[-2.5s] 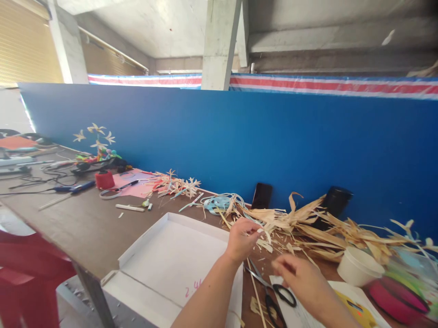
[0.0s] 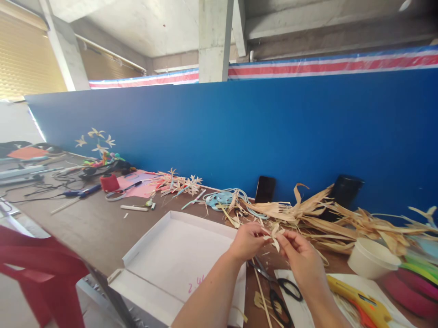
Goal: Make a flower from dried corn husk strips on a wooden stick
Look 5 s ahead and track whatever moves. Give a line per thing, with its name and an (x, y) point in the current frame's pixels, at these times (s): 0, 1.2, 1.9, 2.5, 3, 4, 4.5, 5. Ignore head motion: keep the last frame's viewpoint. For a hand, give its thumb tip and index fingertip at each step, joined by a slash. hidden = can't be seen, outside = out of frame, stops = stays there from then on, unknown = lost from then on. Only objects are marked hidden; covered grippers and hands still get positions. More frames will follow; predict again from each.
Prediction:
left hand: (273, 239)/(274, 237) (273, 237)/(278, 238) (274, 233)/(274, 229) (277, 237)/(278, 238) (262, 224)/(265, 222) (267, 230)/(261, 235) (268, 227)/(261, 235) (260, 220)/(260, 223)
right hand: (278, 236)/(278, 234) (280, 235)/(283, 237) (274, 239)/(273, 229) (276, 238)/(274, 233) (278, 238)/(277, 235) (271, 243)/(268, 240) (271, 242)/(268, 238) (268, 245)/(264, 237)

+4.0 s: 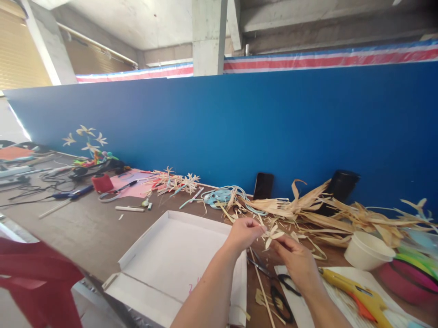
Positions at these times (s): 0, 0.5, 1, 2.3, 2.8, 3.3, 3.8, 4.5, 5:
pale corn husk flower: (271, 235) (272, 234) (268, 235) (269, 234) (277, 231) (281, 231) stops
left hand: (266, 228)/(261, 233) (268, 225)/(261, 232) (259, 218)/(260, 220) (257, 213)/(256, 216) (264, 223)/(262, 228) (273, 231)/(271, 234) (275, 229)/(271, 237) (282, 240)/(274, 243) (280, 238)/(272, 240)
right hand: (271, 241)/(268, 237) (271, 239)/(267, 235) (268, 242)/(264, 235) (271, 240)/(266, 235) (283, 234)/(281, 235) (281, 233)/(279, 236) stops

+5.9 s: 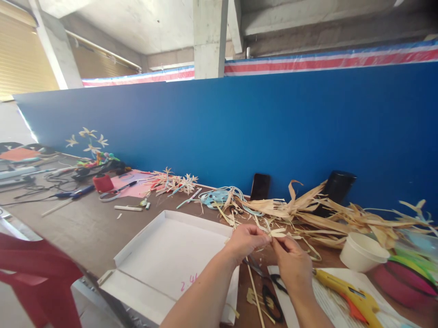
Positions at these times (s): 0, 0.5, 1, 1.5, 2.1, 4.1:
left hand: (272, 239)/(265, 241) (266, 227)/(263, 233) (267, 230)/(262, 235) (263, 223)/(259, 230) (261, 225)/(255, 231) (284, 243)/(281, 249)

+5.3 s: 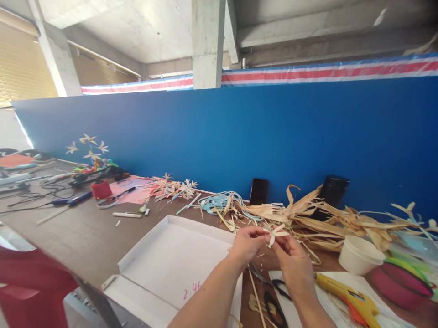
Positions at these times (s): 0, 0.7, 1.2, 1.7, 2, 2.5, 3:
pale corn husk flower: (274, 233) (259, 220) (263, 222) (257, 219) (254, 222) (257, 227) (261, 236)
black-handled scissors: (265, 282) (265, 282) (268, 282) (287, 270) (300, 266) (300, 275) (300, 286)
left hand: (273, 237)/(270, 234) (258, 226)/(256, 224) (259, 228)/(257, 226) (253, 225)/(252, 224) (251, 224)/(250, 224) (252, 229)/(250, 227) (256, 237)/(253, 233)
right hand: (272, 238)/(271, 227) (287, 246)/(285, 239) (291, 290)/(276, 280) (294, 280)/(281, 262) (315, 282)/(300, 263) unknown

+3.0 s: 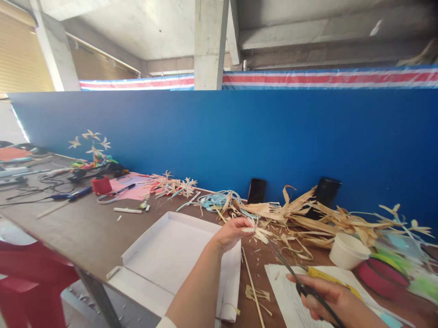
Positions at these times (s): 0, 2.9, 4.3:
left hand: (253, 232)/(251, 229) (258, 235)/(259, 232) (260, 234)/(261, 231)
right hand: (299, 291)/(287, 276) (296, 286)/(287, 276) (292, 284)/(288, 268)

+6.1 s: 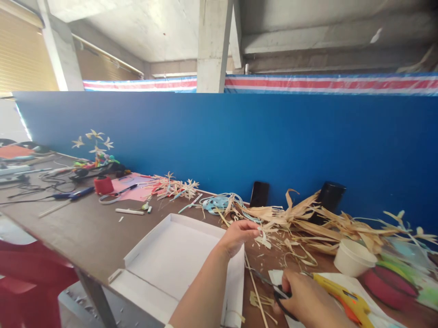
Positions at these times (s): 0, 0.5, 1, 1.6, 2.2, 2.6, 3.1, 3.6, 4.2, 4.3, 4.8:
pale corn husk flower: (263, 235) (262, 233) (265, 232) (269, 239) (269, 240) (269, 240) (270, 240) (271, 241) (270, 241) (270, 240) (272, 246)
left hand: (260, 233)/(260, 230) (259, 233)/(257, 229) (261, 237)/(259, 232) (270, 247)/(270, 236) (270, 244)/(266, 241) (270, 242)/(268, 241) (271, 242)/(269, 241) (271, 242)/(269, 242) (271, 241)/(270, 241) (272, 240)/(270, 241) (271, 246)/(273, 245)
right hand: (288, 301)/(290, 295) (271, 260)/(274, 268) (273, 224)/(268, 225) (273, 233)/(271, 233) (276, 235)/(274, 237) (276, 236)/(276, 238) (277, 235)/(277, 236) (282, 232)/(276, 233) (276, 236)/(275, 236) (276, 236)/(275, 236) (274, 236)/(274, 240)

